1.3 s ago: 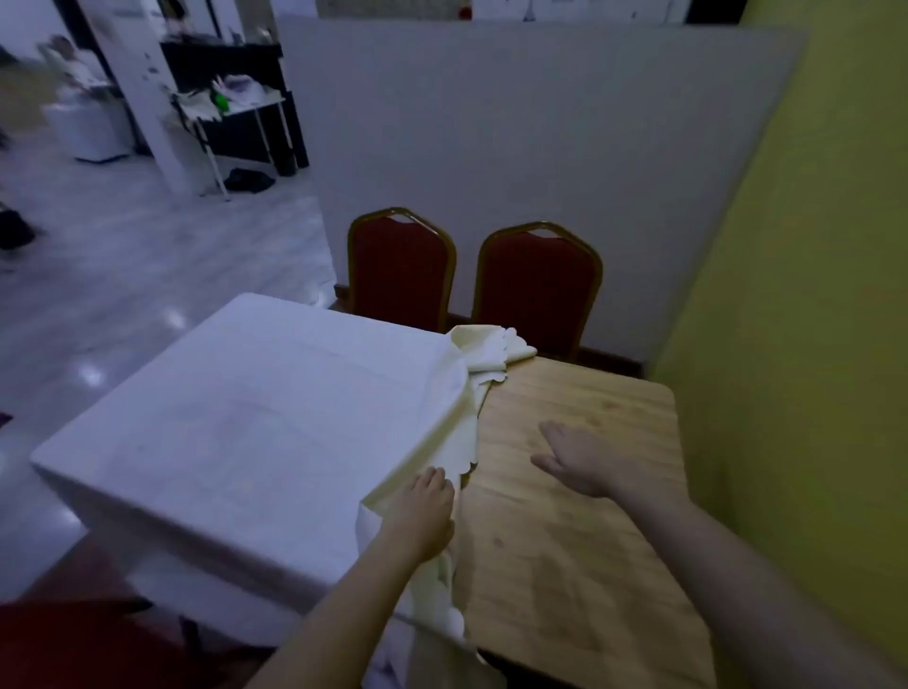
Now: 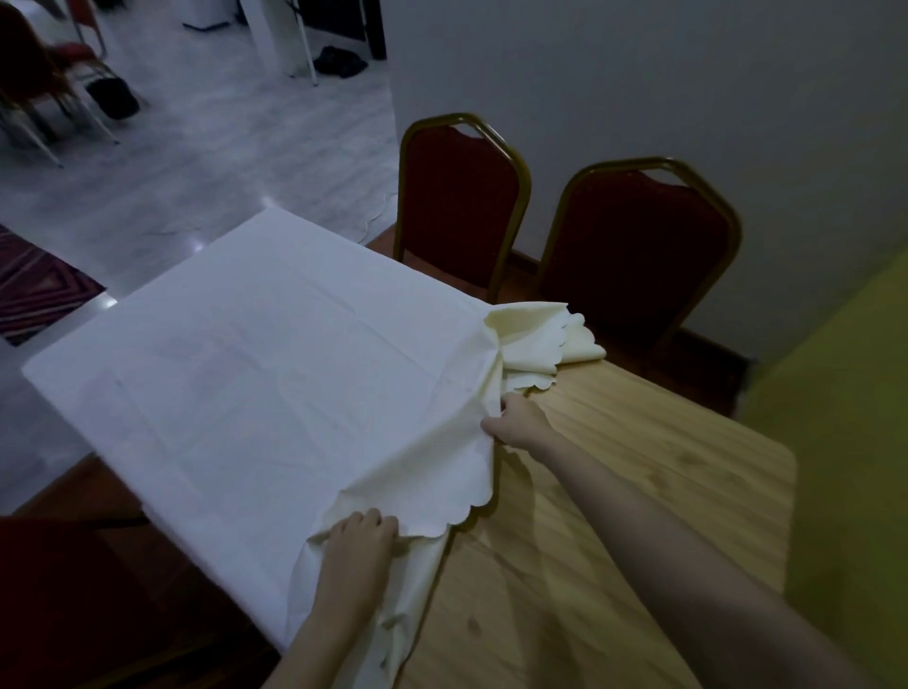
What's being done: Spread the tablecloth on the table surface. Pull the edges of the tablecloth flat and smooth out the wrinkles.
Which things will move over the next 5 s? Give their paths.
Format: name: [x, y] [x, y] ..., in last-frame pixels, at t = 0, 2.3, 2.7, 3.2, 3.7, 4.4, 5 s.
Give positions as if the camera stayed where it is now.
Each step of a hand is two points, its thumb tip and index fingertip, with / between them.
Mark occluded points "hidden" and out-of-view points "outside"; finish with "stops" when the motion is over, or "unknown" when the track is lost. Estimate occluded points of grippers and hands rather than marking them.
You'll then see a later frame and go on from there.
white scalloped tablecloth: [291, 412] [425, 459] [469, 502] outside [482, 551] [512, 515] [594, 463]
right hand: [489, 424]/[495, 424] [623, 546]/[618, 536] [781, 562]/[771, 564] outside outside/[755, 655] [690, 644]/[721, 589] [826, 527]/[812, 509]

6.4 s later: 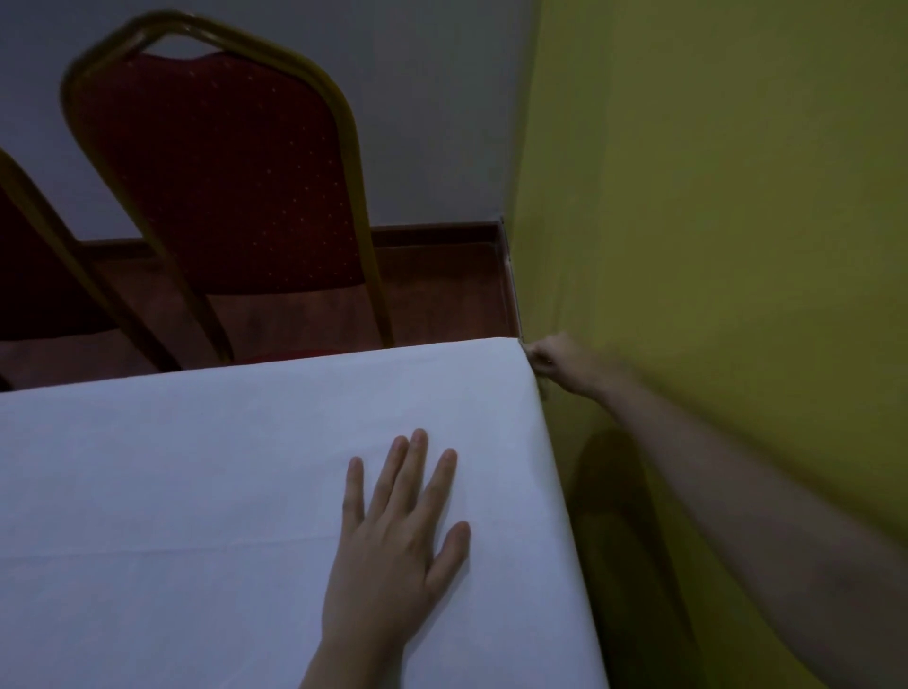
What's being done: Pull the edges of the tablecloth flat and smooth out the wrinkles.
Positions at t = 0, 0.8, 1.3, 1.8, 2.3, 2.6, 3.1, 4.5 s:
white scalloped tablecloth: [263, 533] outside outside outside outside outside outside outside
left hand: [458, 522]/[444, 452] outside outside outside outside outside outside outside
right hand: [538, 367]/[545, 376] [589, 635]/[578, 585] outside outside outside outside outside outside

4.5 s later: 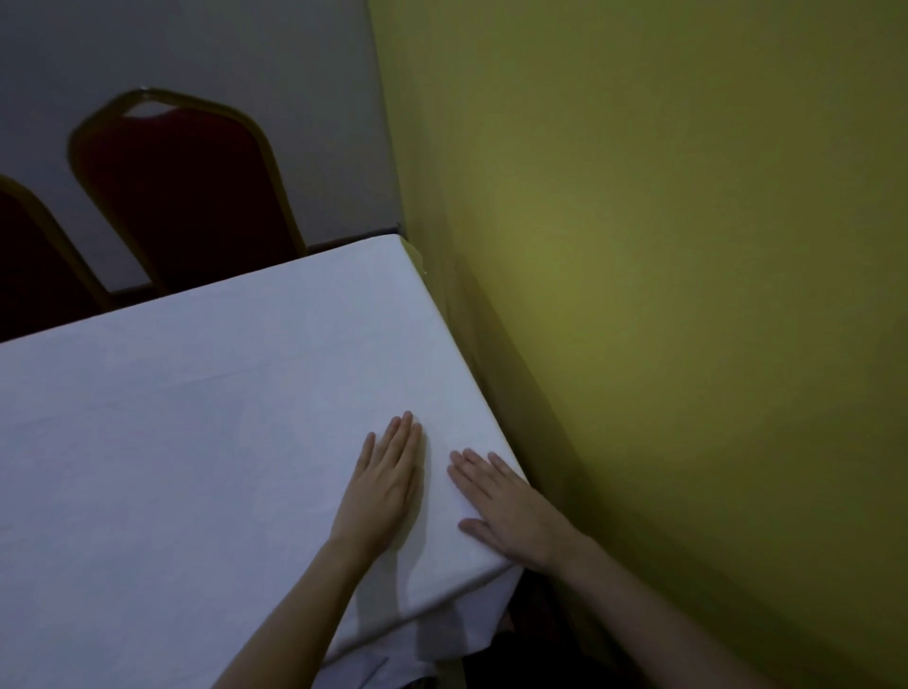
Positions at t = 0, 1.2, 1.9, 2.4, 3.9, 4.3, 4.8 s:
white scalloped tablecloth: [220, 469] [237, 412] [240, 383] [246, 367] [265, 385] [246, 425] [235, 471]
left hand: [406, 466]/[411, 424] [345, 363]/[342, 331] [341, 311]/[337, 297] [338, 306]/[331, 284] [342, 305]/[331, 285] [395, 373]/[391, 347] [408, 459]/[404, 419]
right hand: [462, 515]/[454, 465] [389, 406]/[369, 363] [387, 325]/[374, 300] [367, 278]/[359, 249] [402, 346]/[409, 316] [427, 406]/[436, 366] [487, 453]/[528, 419]

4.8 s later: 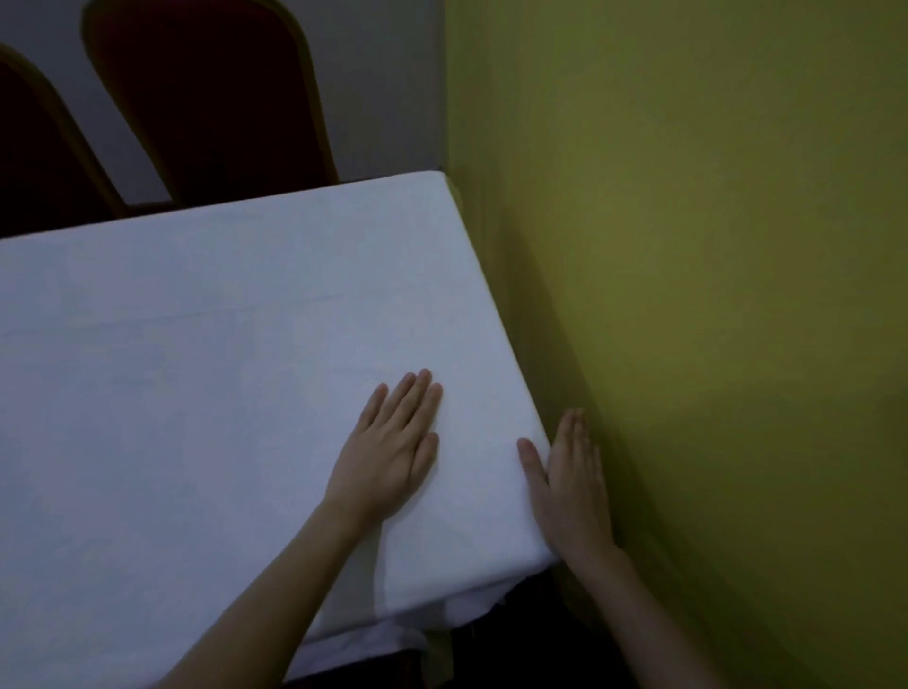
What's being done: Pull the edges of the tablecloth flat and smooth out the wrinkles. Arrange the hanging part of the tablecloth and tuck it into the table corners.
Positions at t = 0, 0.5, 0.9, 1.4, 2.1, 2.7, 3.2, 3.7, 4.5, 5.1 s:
white scalloped tablecloth: [234, 419] [154, 452] [63, 485] [45, 461] outside outside outside outside outside outside
left hand: [429, 432]/[430, 386] [394, 512]/[381, 462] [358, 564]/[350, 528] [272, 685]/[265, 609] outside outside outside outside outside outside
right hand: [522, 440]/[572, 406] [491, 533]/[512, 467] [441, 567]/[465, 496] [296, 688]/[314, 593] outside outside outside outside outside outside

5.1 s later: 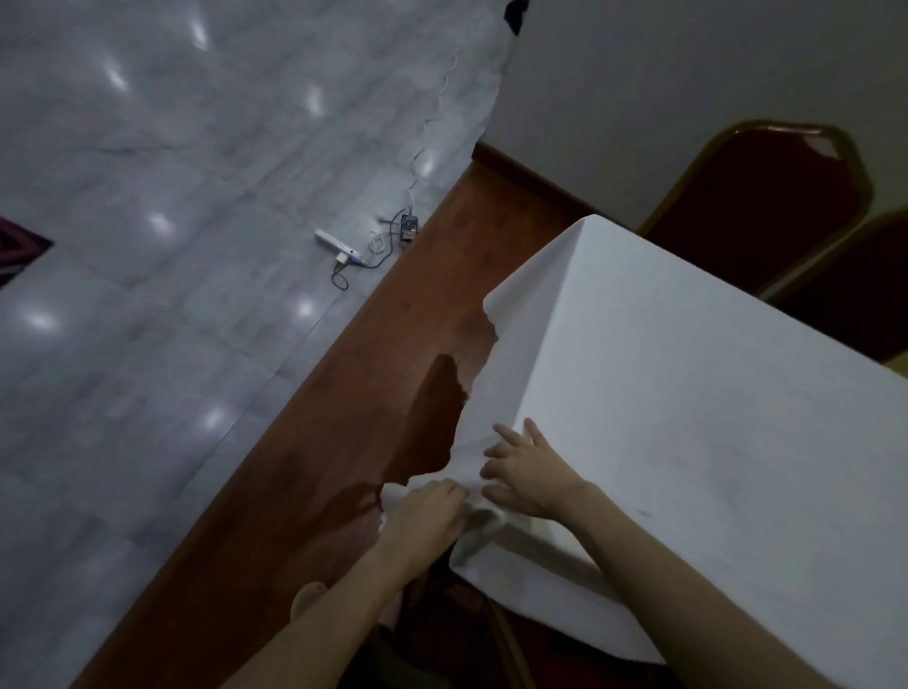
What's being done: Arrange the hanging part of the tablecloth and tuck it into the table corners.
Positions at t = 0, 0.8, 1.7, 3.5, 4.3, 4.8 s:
white scalloped tablecloth: [702, 448] [629, 427] [649, 449] [635, 420] [664, 436] [662, 454]
left hand: [464, 509]/[462, 500] [427, 533]/[433, 535] [451, 528]/[452, 540] [446, 522]/[453, 516] [473, 503]/[471, 494] [475, 505]/[476, 496]
right hand: [483, 485]/[484, 471] [473, 514]/[478, 505] [507, 539]/[506, 450] [477, 436]/[522, 426] [493, 405]/[521, 389] [497, 463]/[490, 431]

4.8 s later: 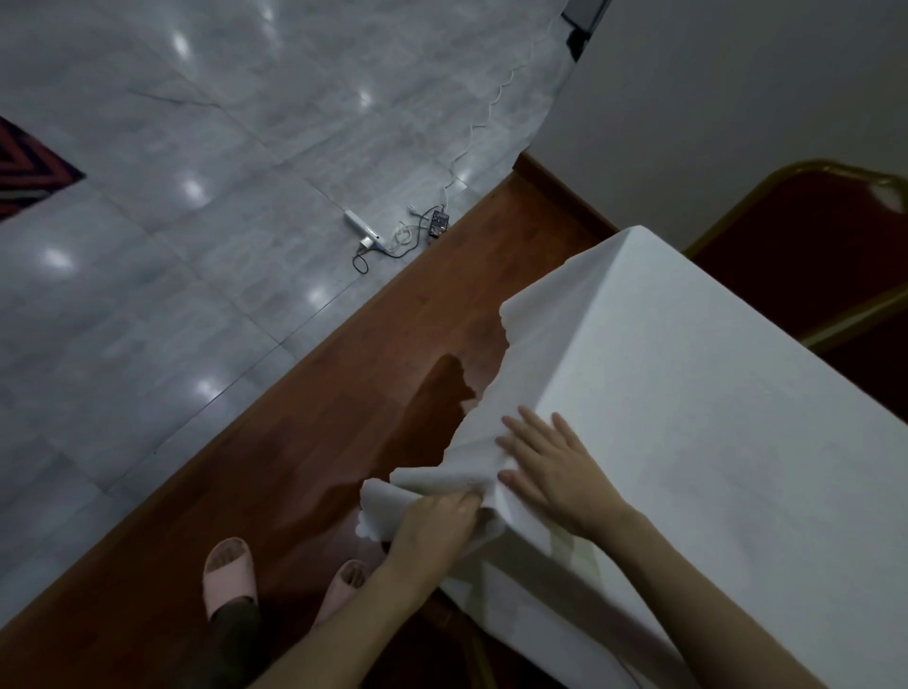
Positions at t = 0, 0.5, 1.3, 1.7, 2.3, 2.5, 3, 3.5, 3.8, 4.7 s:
white scalloped tablecloth: [695, 476] [702, 484] [821, 505] [838, 498] [815, 433] [797, 398] [811, 381] [803, 318] [795, 297] [745, 280]
left hand: [474, 501]/[476, 493] [470, 506]/[467, 513] [497, 418]/[548, 398] [534, 379]/[583, 376] [568, 294]/[612, 307] [567, 269]/[614, 278] [612, 238]/[653, 230] [602, 223]/[630, 219] [618, 236]/[622, 241] [559, 255]/[561, 260]
right hand: [508, 457]/[503, 423] [567, 448]/[606, 429] [541, 471]/[545, 466] [543, 433]/[539, 437] [563, 343]/[574, 366] [567, 307]/[595, 323] [614, 261]/[615, 288] [637, 235]/[645, 249] [627, 226]/[649, 244] [630, 217]/[651, 221]

